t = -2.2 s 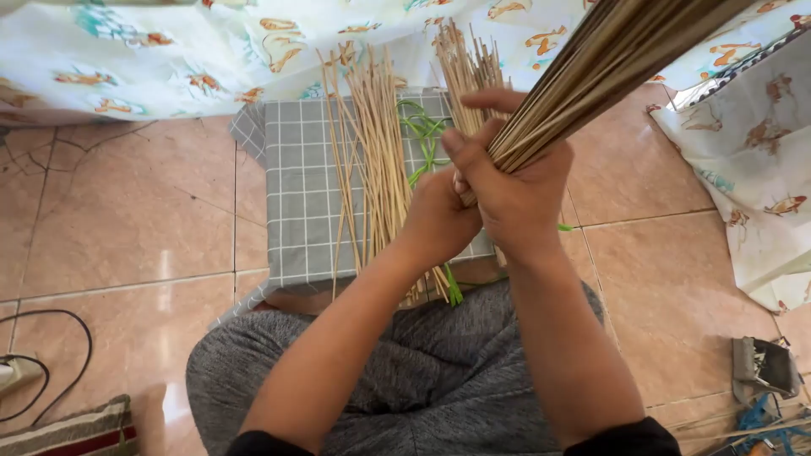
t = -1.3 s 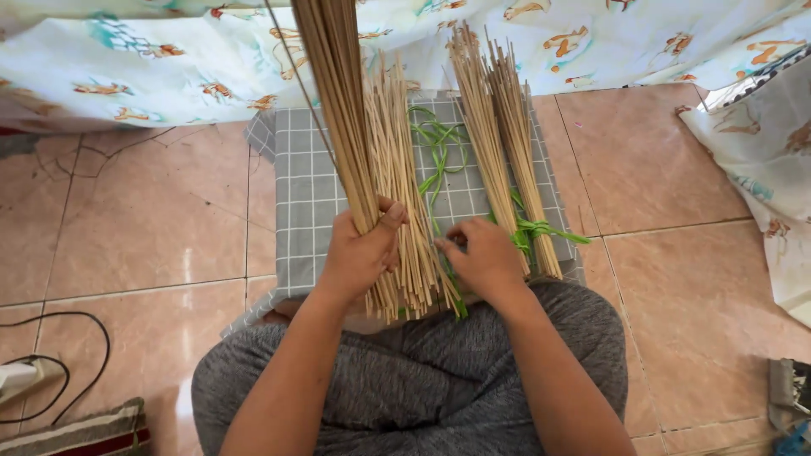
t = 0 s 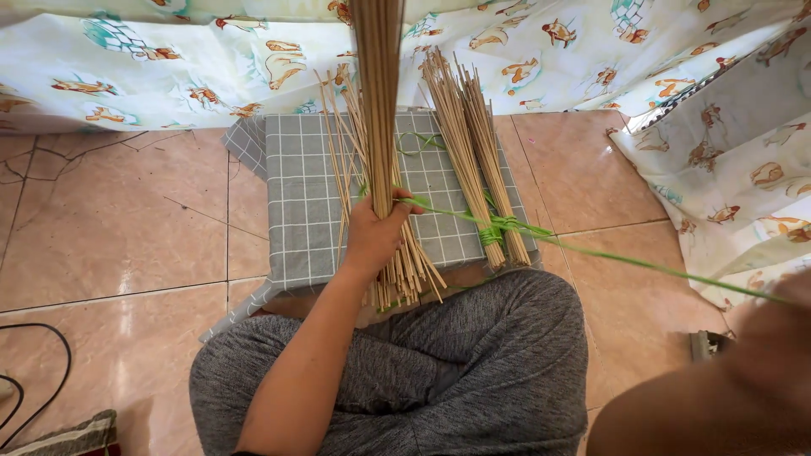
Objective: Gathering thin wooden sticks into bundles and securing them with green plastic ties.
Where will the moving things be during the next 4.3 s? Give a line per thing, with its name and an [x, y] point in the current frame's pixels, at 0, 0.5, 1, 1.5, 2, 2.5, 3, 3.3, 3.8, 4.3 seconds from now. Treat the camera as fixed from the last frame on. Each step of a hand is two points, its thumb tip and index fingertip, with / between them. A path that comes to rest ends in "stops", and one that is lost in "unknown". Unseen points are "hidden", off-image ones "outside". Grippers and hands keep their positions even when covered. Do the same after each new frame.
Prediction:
bundle of thin wooden sticks: [379, 114] [283, 122] [232, 141] [319, 123] [334, 116] [279, 115] [249, 273] [216, 290] [210, 327] [245, 296]
green plastic tie: [583, 250] [577, 245] [519, 295] [516, 287] [520, 286] [530, 292] [588, 295] [586, 288] [457, 180] [416, 198]
left hand: [405, 206]/[409, 200] [347, 174]/[353, 159] [299, 164]/[323, 165] [391, 194]/[398, 216] [425, 200]/[438, 220] [431, 214]/[361, 194] [427, 288]/[408, 263] [419, 283]/[413, 237] [473, 250]/[417, 231] [471, 243]/[422, 196]

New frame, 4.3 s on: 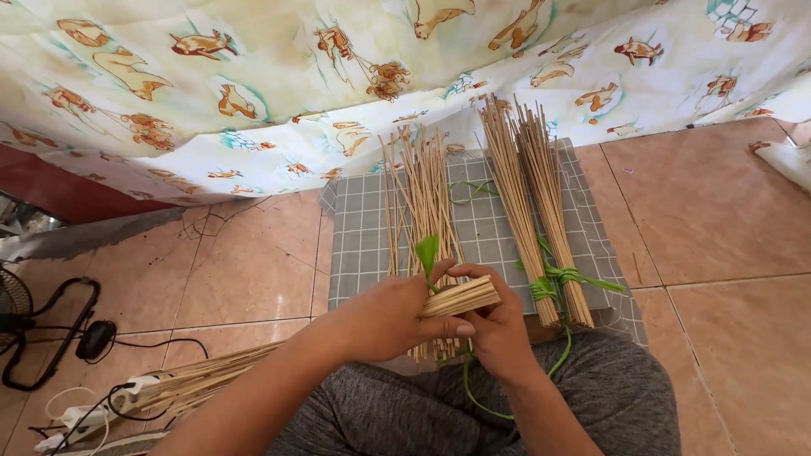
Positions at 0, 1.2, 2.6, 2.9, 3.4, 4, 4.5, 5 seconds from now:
bundle of thin wooden sticks: [253, 365] [227, 352] [219, 353] [238, 340] [225, 366] [283, 410] [264, 397] [277, 407]
green plastic tie: [431, 269] [409, 349] [414, 310] [443, 392] [449, 392] [471, 413] [467, 424] [476, 411]
left hand: [469, 329]/[440, 264] [398, 344]/[373, 321] [371, 311]/[363, 313] [406, 365]/[398, 364] [411, 378]/[404, 380] [417, 415]/[412, 408] [419, 404]/[407, 396] [424, 395]/[412, 377]
right hand: [450, 306]/[453, 273] [428, 369]/[412, 362] [422, 418]/[425, 416] [456, 319]/[450, 308] [478, 336]/[461, 317] [471, 397]/[468, 400] [458, 355]/[448, 350] [465, 368]/[458, 341]

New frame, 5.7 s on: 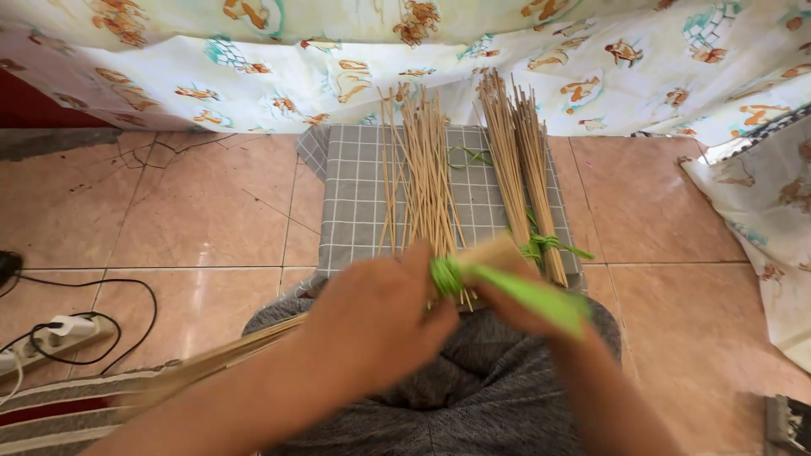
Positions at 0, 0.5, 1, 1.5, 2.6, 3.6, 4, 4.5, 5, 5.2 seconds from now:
bundle of thin wooden sticks: [279, 339] [393, 315] [427, 310] [416, 362] [425, 315] [430, 307] [434, 298] [436, 297] [445, 292] [441, 292]
green plastic tie: [447, 275] [447, 282] [445, 297] [467, 270] [450, 249] [459, 246] [459, 245] [457, 249] stops
left hand: [443, 297]/[420, 290] [425, 295]/[427, 269] [450, 336]/[453, 320] [476, 284]/[466, 252] [447, 244]/[449, 238] [456, 248]/[455, 242] [463, 244]/[461, 232] [456, 240]/[461, 231] [461, 249]/[460, 259] [459, 242]/[467, 253]
right hand: [461, 280]/[450, 284] [488, 332]/[490, 319] [478, 318]/[472, 315] [495, 290]/[497, 285] [458, 254]/[459, 250] [462, 247]/[461, 240] [462, 247]/[458, 242] [466, 227]/[456, 241] [484, 231]/[493, 198] [466, 258]/[477, 225]

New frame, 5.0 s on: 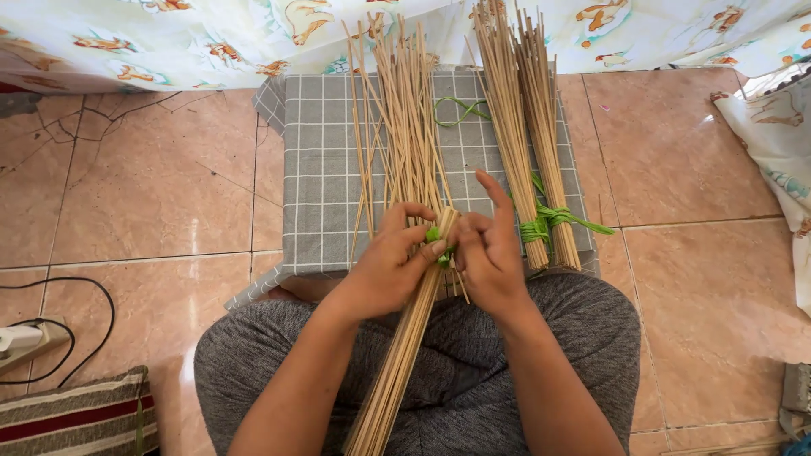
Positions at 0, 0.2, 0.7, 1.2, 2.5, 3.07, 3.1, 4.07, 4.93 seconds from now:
bundle of thin wooden sticks: [405, 339] [403, 338] [397, 333] [390, 343] [508, 123] [489, 142] stops
green plastic tie: [438, 246] [438, 252] [424, 250] [417, 257] [509, 213] [499, 238] stops
green plastic tie: [463, 110] [463, 110] [463, 110] [463, 110] [463, 110] [463, 110] [463, 110] [456, 92] [626, 148]
left hand: [440, 244]/[440, 254] [436, 236]/[448, 247] [413, 218]/[423, 219] [400, 224]/[412, 231] [368, 209]/[374, 203] [384, 212]/[383, 206] [385, 213]/[383, 205] [393, 210]/[390, 204] [440, 247]/[437, 230]
right hand: [467, 220]/[477, 175] [446, 256]/[457, 216] [439, 257]/[439, 249] [442, 280]/[424, 270] [524, 208]/[541, 169] [515, 173]/[529, 150] [508, 164]/[519, 142] [482, 33]/[473, 35] unknown

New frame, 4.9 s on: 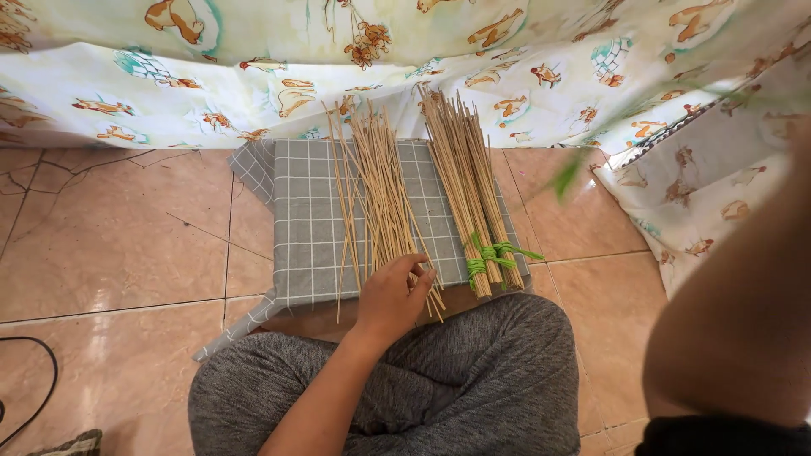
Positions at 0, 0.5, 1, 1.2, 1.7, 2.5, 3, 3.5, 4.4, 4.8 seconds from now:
green plastic tie: [556, 190] [647, 217] [562, 324] [502, 375] [508, 303] [449, 213] [396, 222] [385, 229] [407, 239] [406, 234]
left hand: [430, 272]/[424, 260] [518, 257]/[514, 254] [405, 242]/[422, 212] [270, 281]/[245, 227] [399, 297]/[393, 262] [366, 245]/[342, 249] [383, 242]/[372, 249] [379, 239]/[369, 244] [384, 232]/[362, 231] [381, 241]/[365, 231]

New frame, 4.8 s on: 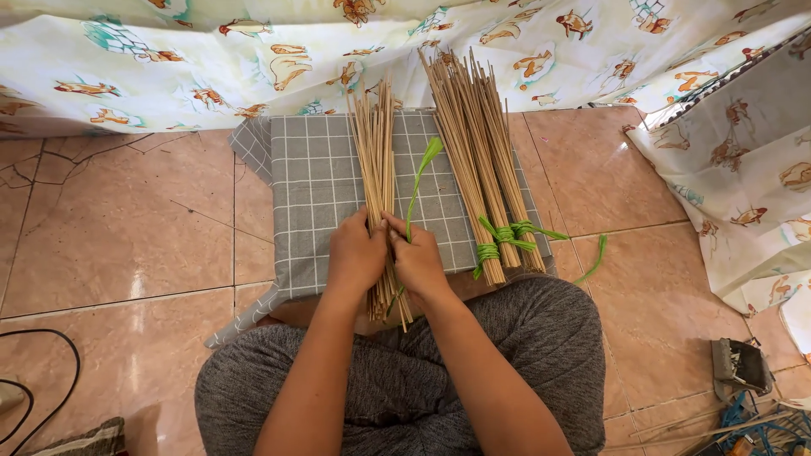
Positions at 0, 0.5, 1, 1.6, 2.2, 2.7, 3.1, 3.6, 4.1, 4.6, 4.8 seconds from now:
bunch of loose wooden sticks: [378, 196] [376, 198] [370, 196] [354, 199] [357, 192] [346, 188] [385, 193] [391, 197] [452, 168] [559, 134] [510, 122]
green plastic tie: [411, 215] [407, 210] [394, 215] [439, 239] [413, 239] [436, 264] [415, 267] [453, 290] [493, 357] [447, 262] [422, 268]
left hand: [382, 225]/[365, 213] [386, 225]/[365, 210] [386, 227]/[381, 220] [376, 228]/[373, 225] [378, 224]/[372, 224] [377, 225]/[376, 221] [410, 231]/[411, 233] [412, 234]/[410, 237] [449, 246]/[439, 244] [449, 241]/[443, 228] [429, 231]/[417, 216]
right hand: [393, 235]/[383, 212] [402, 243]/[382, 218] [400, 245]/[397, 216] [418, 247]/[412, 248] [394, 289]/[418, 246] [430, 270]/[426, 254] [420, 291]/[411, 265] [467, 299]/[446, 304] [519, 278]/[506, 251] [429, 175]/[449, 170] [392, 176]/[413, 173]

